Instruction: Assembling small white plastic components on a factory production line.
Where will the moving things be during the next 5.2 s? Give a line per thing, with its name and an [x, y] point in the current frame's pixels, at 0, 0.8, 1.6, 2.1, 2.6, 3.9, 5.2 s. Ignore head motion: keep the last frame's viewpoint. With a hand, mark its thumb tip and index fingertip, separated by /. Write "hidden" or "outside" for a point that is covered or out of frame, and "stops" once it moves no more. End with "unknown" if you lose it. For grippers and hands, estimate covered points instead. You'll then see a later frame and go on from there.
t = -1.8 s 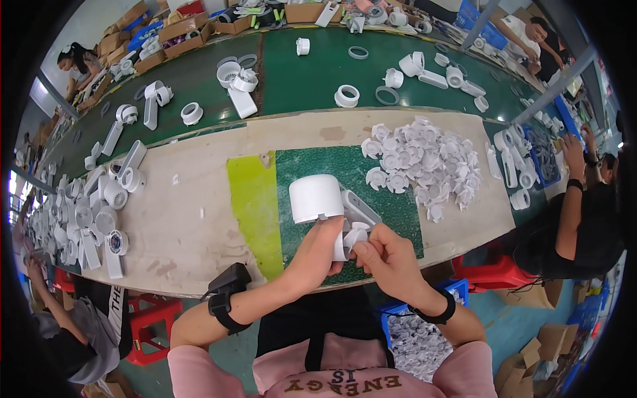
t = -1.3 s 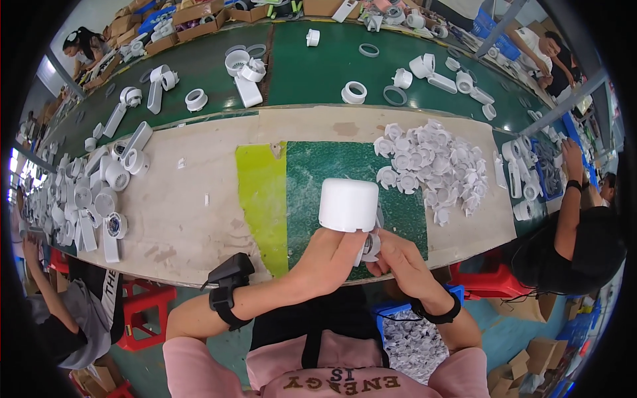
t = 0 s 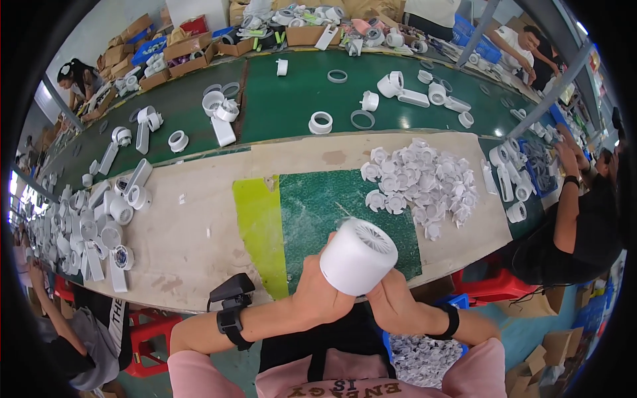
white handheld fan body: [358, 257] [263, 95] [210, 115] stops
white handheld fan body: [400, 89] [391, 92] [345, 226] [331, 228] [329, 228] [352, 225] [318, 115]
small white fan blade: hidden hidden hidden [420, 214] [422, 210] [369, 228] [332, 92]
left hand: [359, 270]/[369, 254] [261, 87]/[264, 104] [319, 211]/[333, 227] [335, 243]/[323, 206] [338, 243]/[331, 200] [350, 251]/[348, 221] [328, 112]/[324, 88]
right hand: [365, 276]/[348, 261] [416, 112]/[417, 99] [354, 266]/[377, 239] [419, 216]/[421, 204] [429, 216]/[426, 205] [369, 245]/[366, 216] [430, 109]/[430, 97]

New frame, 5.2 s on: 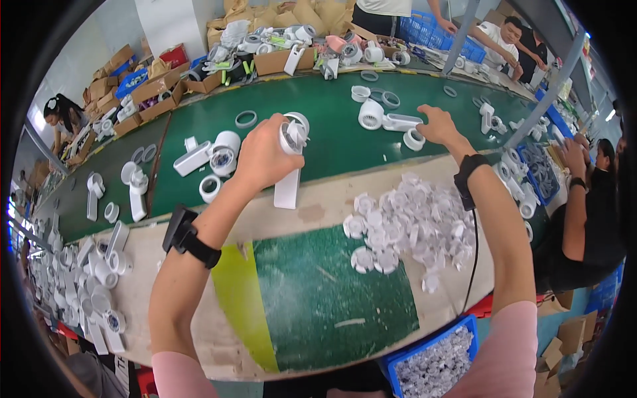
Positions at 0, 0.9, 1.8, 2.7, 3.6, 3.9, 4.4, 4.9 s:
white handheld fan body: [291, 154] [249, 146] stops
white handheld fan body: [383, 117] [325, 296] [318, 321] [333, 323] [334, 318] [352, 321] [317, 300] [279, 211]
small white fan blade: [296, 134] [291, 157] [291, 157] [291, 157] hidden hidden hidden hidden
small white fan blade: [430, 283] [430, 283] [430, 279] [358, 308] hidden hidden hidden hidden
left hand: [297, 157]/[289, 127] [323, 288]/[306, 256] [311, 318]/[306, 278] [335, 325]/[334, 292] [342, 323]/[345, 299] [352, 317]/[357, 289] [363, 321]/[355, 305] [280, 213]/[279, 170]
right hand: [418, 129]/[417, 115] [352, 324]/[356, 317] [426, 286]/[437, 271] [361, 306]/[364, 317] [362, 303]/[358, 314] [371, 298]/[369, 311] [366, 303]/[356, 307] [413, 261]/[421, 263]

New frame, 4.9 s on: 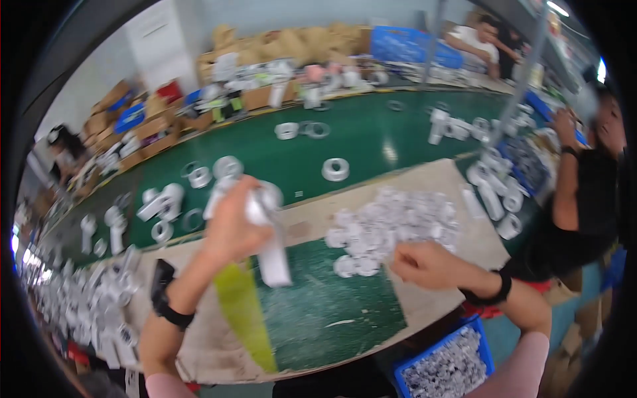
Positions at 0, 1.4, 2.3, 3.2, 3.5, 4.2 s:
white handheld fan body: [267, 227] [224, 189] stops
white handheld fan body: [439, 125] [322, 300] [312, 298] [324, 310] [318, 312] [319, 317]
small white fan blade: [367, 265] [367, 265] [371, 277] [341, 301] [334, 306] hidden
left hand: [272, 230]/[268, 194] [318, 274]/[321, 239] [326, 302]/[310, 271] [330, 322]/[325, 286] [322, 329]/[320, 290] [325, 327]/[322, 295]
right hand: [396, 266]/[406, 267] [338, 342]/[326, 329] [375, 286]/[376, 267] [344, 308]/[345, 288] [337, 314]/[335, 287] [338, 321]/[330, 298]

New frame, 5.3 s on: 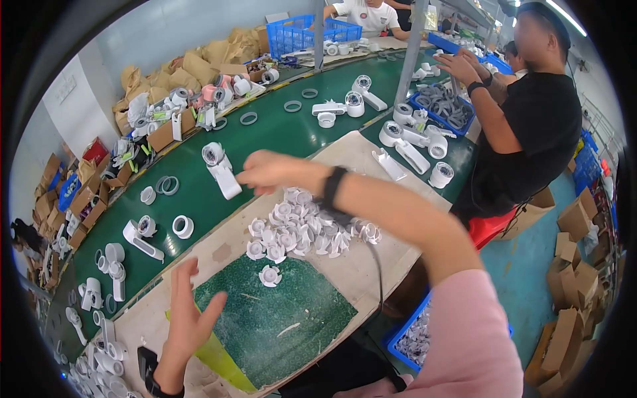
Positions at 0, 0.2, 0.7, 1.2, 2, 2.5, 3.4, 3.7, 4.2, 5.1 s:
white handheld fan body: [431, 139] [428, 138] [422, 135] [325, 197] [234, 354] [234, 354] [240, 346] [243, 343] [270, 328] [468, 157]
left hand: [219, 298]/[194, 260] [205, 332]/[180, 295] [214, 342]/[192, 309] [219, 330]/[195, 288] [245, 360]/[219, 324] [247, 359]/[219, 328] [250, 355]/[224, 328] [252, 352]/[227, 326] [289, 344]/[258, 310] [246, 371]/[233, 356]
right hand: [238, 181]/[250, 183] [383, 136]/[390, 132] [428, 145]/[438, 138] [373, 213]/[371, 169] [286, 345]/[262, 337] [288, 344]/[263, 336] [287, 339]/[265, 327] [287, 343]/[268, 323] [284, 340]/[272, 300] [481, 142]/[466, 134]

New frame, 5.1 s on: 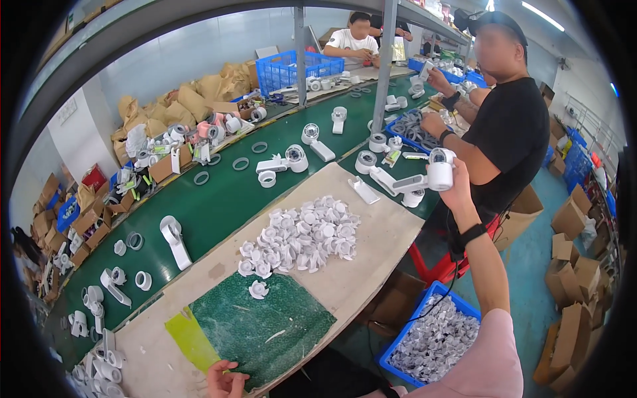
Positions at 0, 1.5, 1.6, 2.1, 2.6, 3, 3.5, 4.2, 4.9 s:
white handheld fan body: [175, 240] [175, 240] [175, 240] [175, 240] [151, 256] [152, 259] [146, 267] stops
white handheld fan body: [432, 174] [401, 170] [394, 169] [386, 166] stops
white handheld fan body: [286, 161] [286, 161] [286, 161] [286, 161] [286, 161] [286, 161] [235, 187] [207, 331] [215, 354]
broken white fan blade: hidden hidden hidden hidden hidden [249, 173] [249, 173] [249, 173] [236, 222]
left hand: [238, 375]/[227, 361] [237, 372]/[232, 365] [238, 374]/[232, 367] [245, 376]/[240, 368] [162, 263]/[141, 248] [155, 268]/[131, 254] [185, 305]/[160, 277] [224, 338]/[212, 317] [234, 353]/[222, 333]
right hand: [452, 158]/[438, 152] [416, 158]/[414, 159] [410, 157]/[410, 158] [394, 137]/[391, 138] [276, 237]/[271, 231] [282, 187]/[281, 168] [253, 198]/[259, 181] [255, 172]/[247, 163] [243, 209]/[236, 223]

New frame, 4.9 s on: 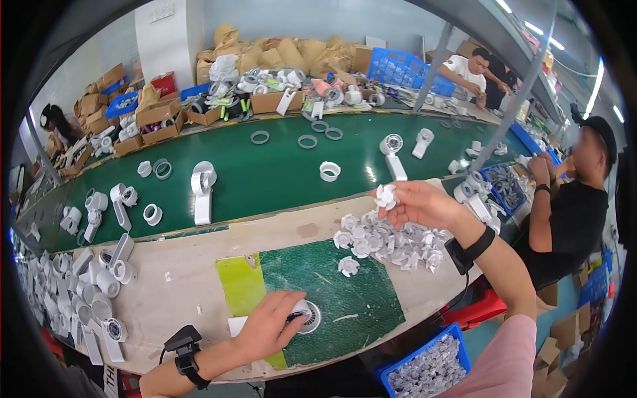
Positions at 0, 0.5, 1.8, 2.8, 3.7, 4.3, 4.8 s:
white handheld fan body: [294, 318] [286, 311] [307, 320] [299, 331] [307, 329] stops
broken white fan blade: [385, 196] [413, 226] [188, 288] stops
small white fan blade: [348, 266] [348, 266] hidden [348, 265] [332, 328] [336, 331] [333, 335]
left hand: [304, 321]/[304, 296] [297, 310]/[286, 293] [313, 327]/[296, 301] [324, 345]/[299, 334] [323, 345]/[314, 316] [318, 341]/[320, 317] [329, 341]/[326, 301]
right hand: [399, 188]/[376, 196] [424, 229]/[411, 223] [216, 256]/[216, 244] [344, 277]/[351, 258] [333, 338]/[323, 317] [338, 342]/[325, 317] [339, 338]/[331, 312]

